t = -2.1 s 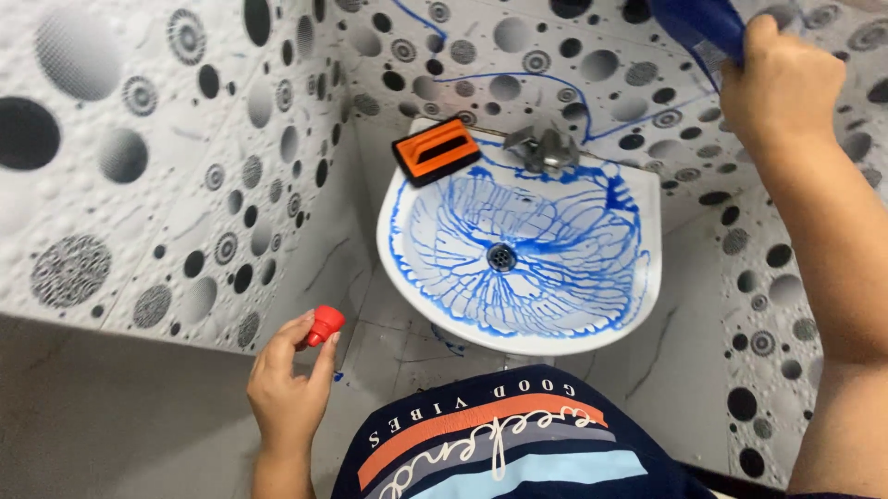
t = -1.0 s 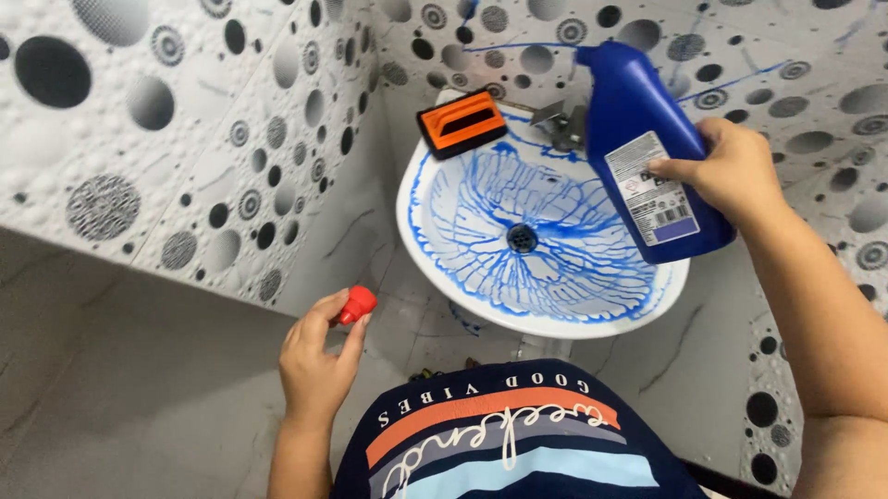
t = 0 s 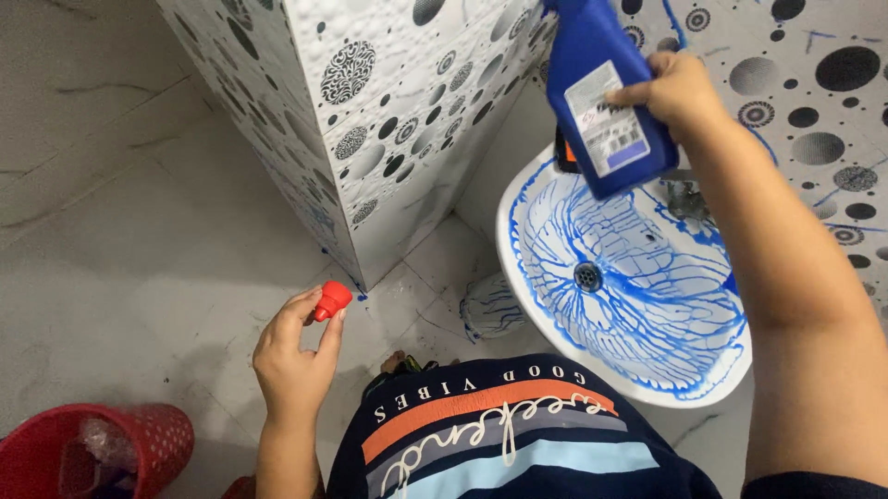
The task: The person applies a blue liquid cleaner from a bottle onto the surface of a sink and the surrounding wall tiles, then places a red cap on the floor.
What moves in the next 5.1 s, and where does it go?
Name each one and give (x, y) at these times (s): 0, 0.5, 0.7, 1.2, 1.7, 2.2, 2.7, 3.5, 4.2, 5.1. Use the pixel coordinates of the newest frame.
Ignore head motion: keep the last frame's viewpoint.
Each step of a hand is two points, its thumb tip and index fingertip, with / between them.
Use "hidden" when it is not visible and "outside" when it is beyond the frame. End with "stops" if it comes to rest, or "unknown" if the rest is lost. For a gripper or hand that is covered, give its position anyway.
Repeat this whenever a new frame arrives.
blue cleaner bottle: (605, 94) (515, 180) (532, 151) (537, 153) (468, 206) (448, 219) (469, 224) (446, 229) (472, 172) (418, 268)
red bottle cap: (332, 299) (332, 295) (328, 296) (321, 304) (310, 312) (301, 313) (286, 320) (224, 325) (214, 319) (238, 311)
left hand: (341, 311)/(315, 300) (343, 307)/(317, 294) (337, 310)/(313, 296) (330, 317)/(306, 303) (321, 326)/(294, 314) (310, 327)/(283, 315) (294, 334)/(268, 322) (238, 336)/(209, 326) (227, 330)/(194, 319) (248, 321)/(221, 308)
right hand: (610, 99)/(619, 82) (529, 200)/(534, 176) (544, 177)/(551, 150) (544, 174)/(554, 148) (486, 229)/(499, 205) (468, 242)/(483, 219) (473, 229)/(483, 218) (453, 224)/(463, 222) (482, 163)/(487, 164) (416, 262)/(427, 252)

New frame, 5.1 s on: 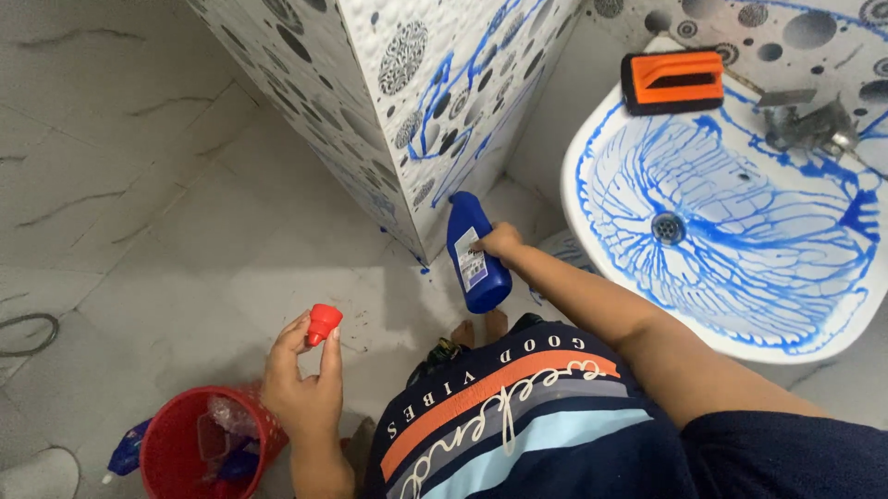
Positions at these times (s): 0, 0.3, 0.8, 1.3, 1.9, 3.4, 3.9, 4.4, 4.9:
blue cleaner bottle: (475, 252) (492, 243) (550, 292) (663, 399) outside outside outside outside outside
red bottle cap: (322, 323) (323, 329) (388, 344) (569, 397) (750, 425) (709, 282) (706, 266) (740, 279) (844, 331)
left hand: (333, 331)/(307, 322) (332, 336)/(306, 328) (395, 353)/(377, 345) (567, 409)/(561, 393) (738, 436)/(753, 416) (704, 296)/(707, 276) (703, 280)/(703, 261) (731, 292)/(738, 268) (827, 343)/(851, 316)
right hand: (473, 247)/(481, 236) (492, 249)/(506, 232) (552, 304)/(569, 290) (658, 408)/(676, 406) outside outside outside outside outside

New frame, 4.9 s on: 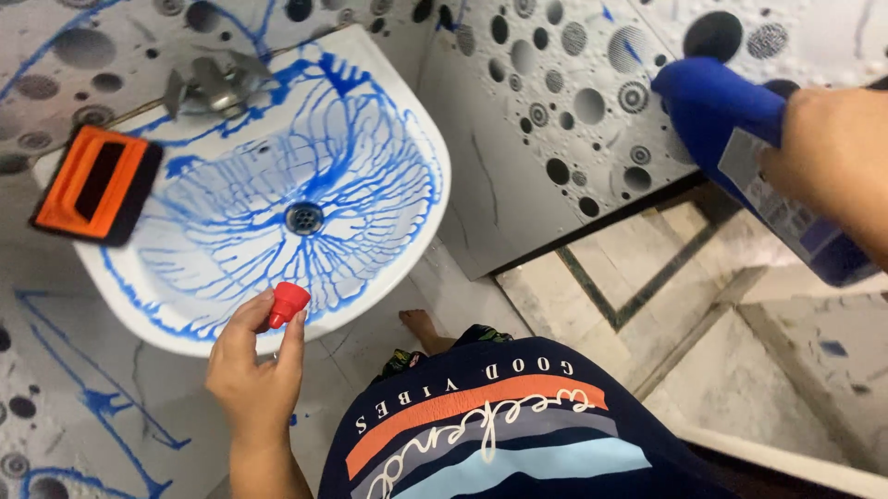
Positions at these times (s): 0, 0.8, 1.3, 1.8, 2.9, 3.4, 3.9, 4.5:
blue cleaner bottle: (756, 159) (701, 170) (599, 110) (529, 69) (526, 147) (482, 83) (470, 95) (571, 249)
red bottle cap: (287, 302) (388, 253) (280, 318) (266, 333) (292, 315) (248, 356) (221, 380) (310, 291)
left hand: (299, 314)/(267, 301) (391, 272)/(374, 245) (295, 330)/(261, 318) (279, 342)/(247, 334) (305, 325)/(275, 313) (263, 363)/(227, 358) (236, 384)/(194, 384) (317, 303)/(290, 287)
right hand: (767, 162)/(806, 145) (743, 183)/(755, 172) unknown

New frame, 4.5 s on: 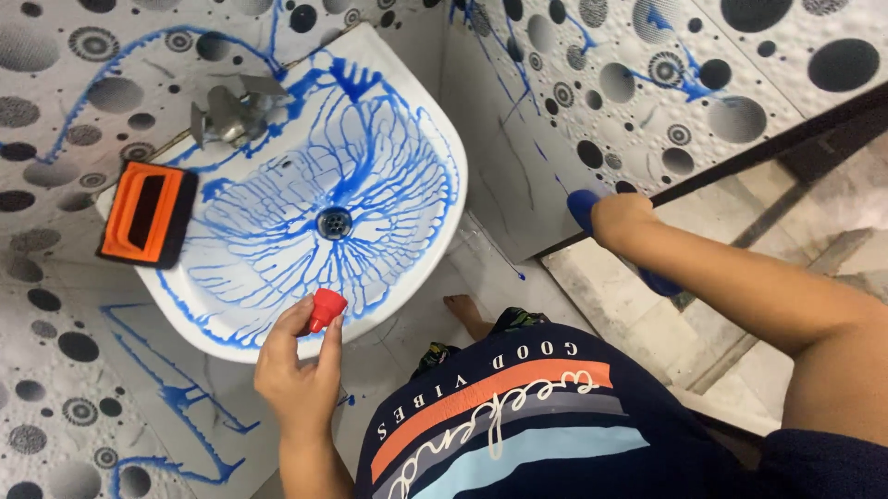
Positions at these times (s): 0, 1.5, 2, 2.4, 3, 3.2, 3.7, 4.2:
blue cleaner bottle: (610, 236) outside outside outside (411, 25) (387, 12) (423, 70) (422, 258)
red bottle cap: (326, 308) (256, 308) (270, 276) (263, 280) (248, 299) (235, 323) (257, 320) (267, 229)
left hand: (333, 318)/(306, 306) (276, 316)/(235, 308) (289, 284)/(248, 274) (283, 286)/(243, 276) (270, 304)/(227, 298) (255, 327)/(211, 325) (250, 329)/(235, 317) (240, 232)/(261, 225)
right hand: (606, 227)/(606, 225) outside outside outside (420, 21)/outside (394, 16)/outside (441, 99)/(455, 77) (452, 273)/(456, 239)

